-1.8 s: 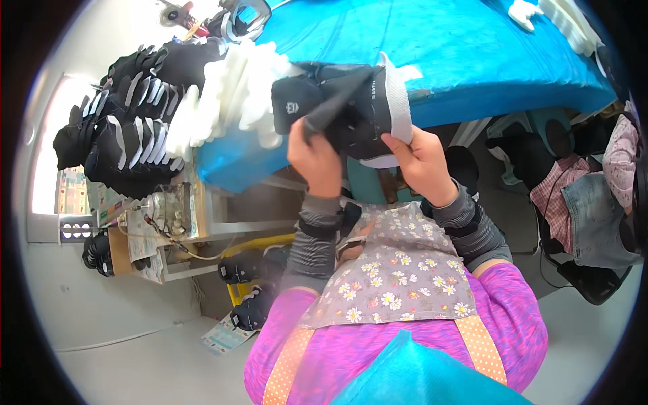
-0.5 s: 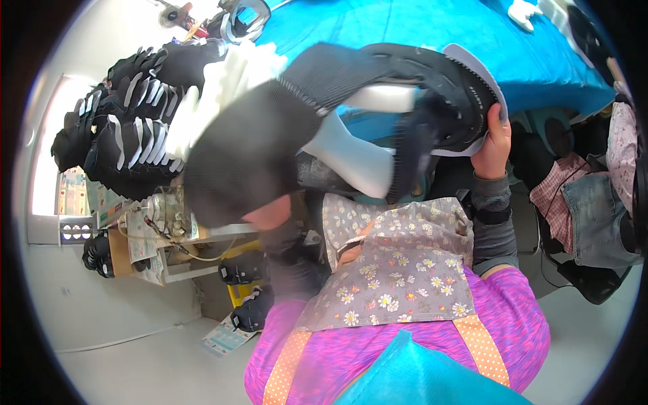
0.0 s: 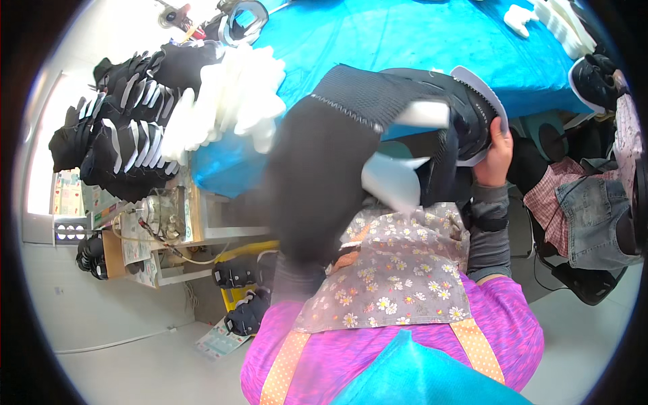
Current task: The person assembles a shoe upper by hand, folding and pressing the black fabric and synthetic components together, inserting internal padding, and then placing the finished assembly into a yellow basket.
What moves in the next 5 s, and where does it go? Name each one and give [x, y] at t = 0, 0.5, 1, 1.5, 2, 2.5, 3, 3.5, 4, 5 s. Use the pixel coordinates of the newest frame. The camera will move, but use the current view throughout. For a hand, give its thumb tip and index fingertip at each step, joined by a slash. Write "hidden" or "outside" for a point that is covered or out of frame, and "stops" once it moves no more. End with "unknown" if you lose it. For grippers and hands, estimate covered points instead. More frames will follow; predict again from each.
black shoe upper with padding: [370, 127] [393, 150] [388, 152] [386, 164] [413, 174] [401, 155] [390, 161] [386, 159] [386, 160] [388, 167]
left hand: [284, 147]/[296, 157] [255, 147]/[310, 125] [291, 99]/[299, 106] [320, 125]/[320, 115] [346, 263]/[359, 193] [371, 199]/[375, 190] [376, 186]/[376, 170] [381, 178]/[383, 167] [388, 161]/[386, 152] [389, 156]/[385, 165]
right hand: [500, 121]/[485, 106] [502, 119]/[490, 106] [479, 122]/[466, 117] [468, 130]/[457, 128] [484, 136]/[470, 131] [442, 156]/[445, 147] [414, 190]/[410, 158] [401, 174]/[399, 157] [399, 161]/[400, 153] [394, 151]/[397, 157]

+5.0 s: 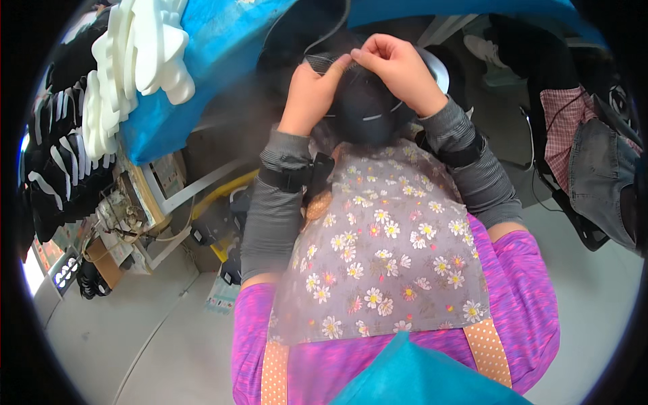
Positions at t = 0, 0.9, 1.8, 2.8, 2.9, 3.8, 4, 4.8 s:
black shoe upper with padding: [349, 79] [354, 84] [357, 81] [361, 80] [363, 80] [362, 79] stops
left hand: [348, 63]/[345, 75] [345, 64]/[340, 84] [350, 63]/[352, 74] [358, 55]/[362, 71] [358, 55]/[361, 73] [362, 59]/[357, 77] [359, 57]/[359, 71] [353, 61]/[356, 72]
right hand: [355, 56]/[362, 62] [351, 54]/[357, 63] [352, 56]/[363, 63] [360, 49]/[360, 60] [361, 49]/[361, 61] [367, 45]/[363, 55] [366, 44]/[359, 52] [359, 49]/[361, 59]

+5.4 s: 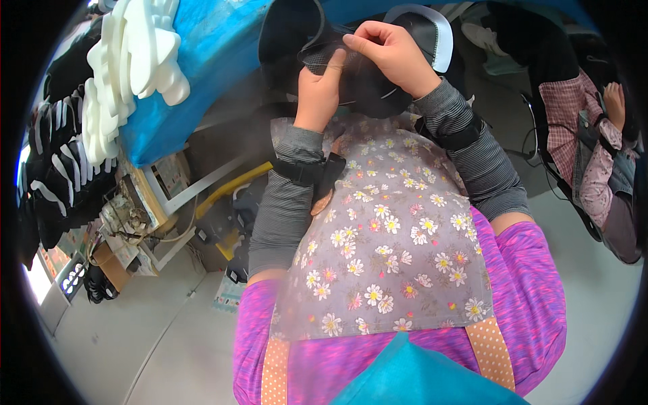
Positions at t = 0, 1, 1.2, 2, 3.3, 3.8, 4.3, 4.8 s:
black shoe upper with padding: [354, 67] [347, 59] [344, 58] [337, 69] [339, 61] [356, 56] stops
left hand: [342, 50]/[350, 60] [322, 30]/[330, 62] [313, 38]/[322, 67] [259, 40]/[306, 51] [320, 34]/[320, 36] [337, 16]/[317, 31] [320, 47]/[326, 43] [334, 20]/[318, 33]
right hand: [347, 41]/[352, 49] [414, 2]/outside [420, 55]/[405, 51] [382, 74]/[367, 62] [380, 66]/[364, 54] [384, 74]/[367, 61] [379, 77]/[362, 65] [381, 73]/[364, 66]

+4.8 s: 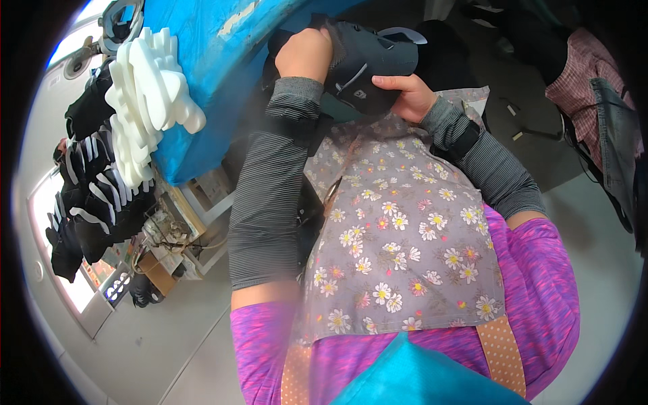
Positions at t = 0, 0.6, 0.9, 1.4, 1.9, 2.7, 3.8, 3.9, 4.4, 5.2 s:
black shoe upper with padding: [349, 65] [355, 67] [357, 64] [358, 65] [360, 66] [362, 61] [336, 73] [330, 77] [330, 79] [350, 70]
left hand: [324, 31]/[314, 45] [325, 50]/[327, 48] [331, 23]/[318, 39] [335, 33]/[324, 44] [335, 33]/[326, 47] [333, 27]/[324, 43] [288, 53]/[300, 70] [280, 68]/[299, 73] [294, 99]/[318, 80] [324, 20]/[308, 36]
right hand: [378, 76]/[362, 71] [377, 82]/[359, 73] [382, 78]/[366, 73] [380, 81]/[364, 69] [387, 79]/[374, 68] [387, 77]/[372, 63] [385, 49]/[368, 54] [395, 57]/[373, 54] [372, 64]/[358, 61] [378, 56]/[366, 52]

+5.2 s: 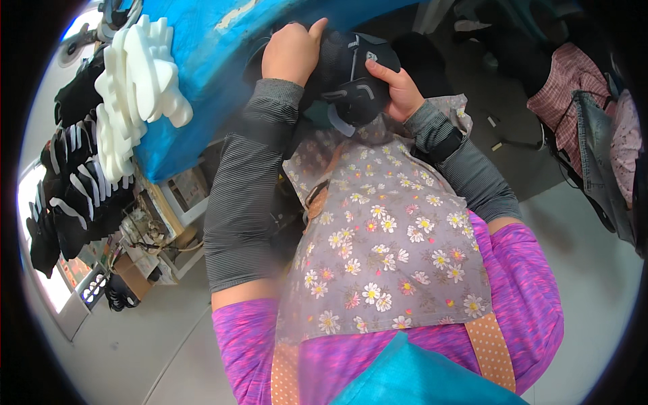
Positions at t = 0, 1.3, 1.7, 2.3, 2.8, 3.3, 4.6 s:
black shoe upper with padding: [339, 75] [346, 83] [345, 81] [347, 83] [351, 81] [350, 81] [330, 79]
left hand: [319, 23]/[300, 39] [324, 43]/[322, 35] [325, 35]/[309, 46] [324, 28]/[311, 47] [328, 27]/[315, 48] [320, 23]/[306, 47] [276, 41]/[271, 66]
right hand: [369, 62]/[356, 58] [375, 81]/[360, 83] [375, 73]/[361, 72] [378, 74]/[362, 75] [376, 82]/[363, 83] [382, 74]/[365, 75] [369, 81]/[359, 72]

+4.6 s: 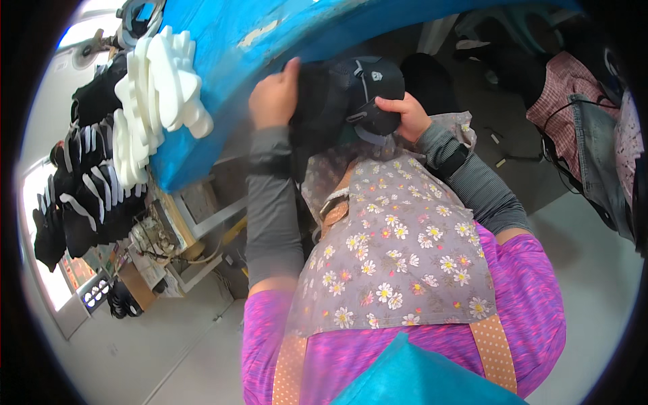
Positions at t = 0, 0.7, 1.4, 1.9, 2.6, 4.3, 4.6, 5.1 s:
black shoe upper with padding: [342, 99] [346, 104] [358, 101] [363, 104] [360, 106] [366, 106] stops
left hand: [292, 62]/[286, 86] [303, 72]/[294, 77] [345, 52]/[332, 69] [339, 50]/[332, 59] [344, 40]/[328, 57] [338, 41]/[328, 61] [340, 49]/[332, 62] [335, 43]/[326, 63]
right hand: [378, 101]/[368, 92] [380, 112]/[365, 101] [391, 95]/[372, 96] [399, 82]/[376, 83] [399, 79]/[376, 81] [398, 82]/[375, 83] [396, 82]/[374, 85] [399, 80]/[379, 81]

